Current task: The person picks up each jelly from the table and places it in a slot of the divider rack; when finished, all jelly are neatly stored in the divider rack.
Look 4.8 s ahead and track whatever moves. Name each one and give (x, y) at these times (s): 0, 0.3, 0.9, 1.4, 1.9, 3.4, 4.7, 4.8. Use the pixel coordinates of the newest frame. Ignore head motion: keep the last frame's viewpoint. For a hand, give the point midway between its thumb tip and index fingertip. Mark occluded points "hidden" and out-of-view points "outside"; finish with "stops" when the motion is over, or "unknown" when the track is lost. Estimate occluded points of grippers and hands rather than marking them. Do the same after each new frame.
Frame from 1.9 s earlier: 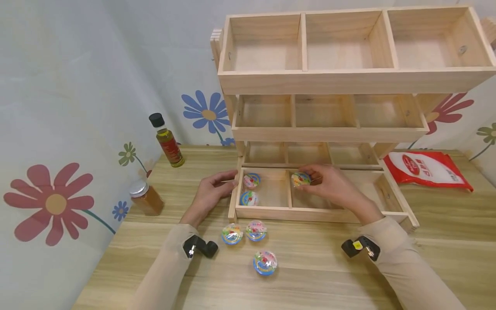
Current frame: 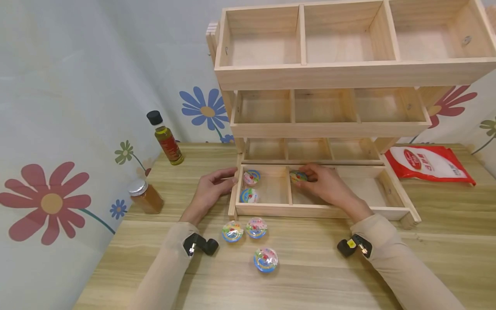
right hand: (293, 176) (296, 176) (296, 178) (286, 192) (274, 210) (260, 249) (258, 259) (258, 259)

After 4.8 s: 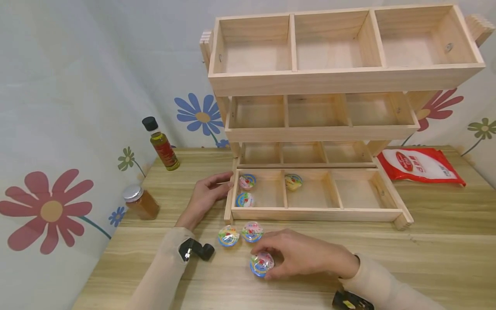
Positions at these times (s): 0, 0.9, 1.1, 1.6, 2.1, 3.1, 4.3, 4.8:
pink jelly cup: (261, 264) (276, 230) (278, 225) (287, 209) (295, 200) (298, 196) (297, 199) (297, 200)
right hand: (254, 263) (268, 231) (271, 226) (280, 210) (287, 200) (292, 195) stops

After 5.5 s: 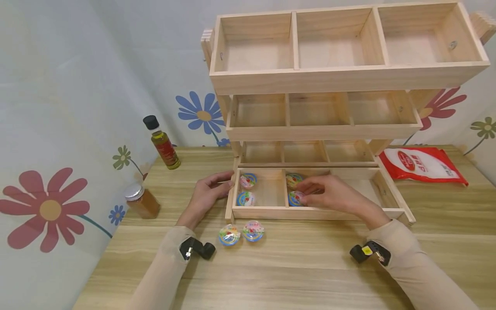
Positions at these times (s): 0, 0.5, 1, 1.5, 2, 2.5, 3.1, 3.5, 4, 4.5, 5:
right hand: (293, 193) (294, 189) (275, 202) (260, 207) (252, 212) (252, 215) (251, 220) (249, 225) (248, 230) stops

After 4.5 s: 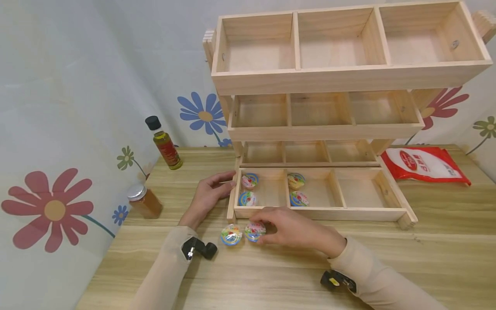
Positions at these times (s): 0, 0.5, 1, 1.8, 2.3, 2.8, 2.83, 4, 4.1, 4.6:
pink jelly cup: (254, 231) (255, 232) (255, 232) (256, 233) (256, 232) (261, 226) (262, 225) (326, 186) (330, 184) (343, 176)
right hand: (249, 232) (249, 232) (249, 232) (248, 233) (249, 231) (255, 227) (256, 226) (317, 188) (321, 185) (334, 176)

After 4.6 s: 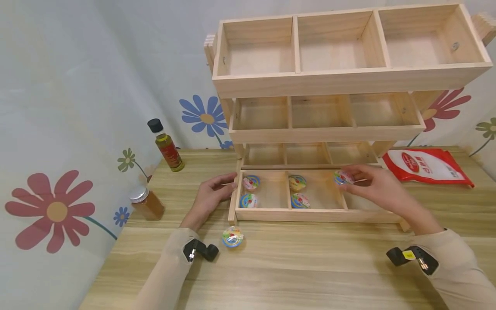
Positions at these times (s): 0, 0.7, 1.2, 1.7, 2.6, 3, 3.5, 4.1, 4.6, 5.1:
right hand: (335, 178) (341, 178) (338, 181) (337, 182) (341, 181) (341, 178) (334, 180) (301, 196) (268, 212) (244, 222)

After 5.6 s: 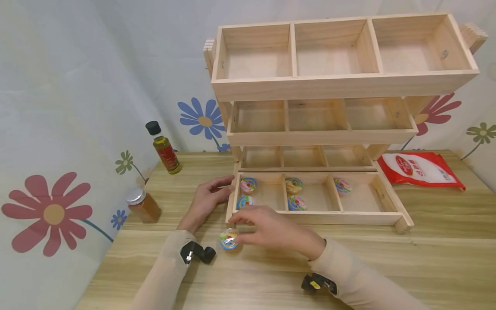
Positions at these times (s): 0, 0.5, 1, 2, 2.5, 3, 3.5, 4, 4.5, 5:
yellow jelly cup: (229, 239) (230, 239) (230, 240) (230, 241) (233, 239) (244, 229) (269, 212) (301, 195) (325, 185) (340, 186)
right hand: (228, 230) (227, 232) (226, 236) (226, 238) (229, 237) (240, 228) (264, 212) (293, 196) (317, 187) (332, 187)

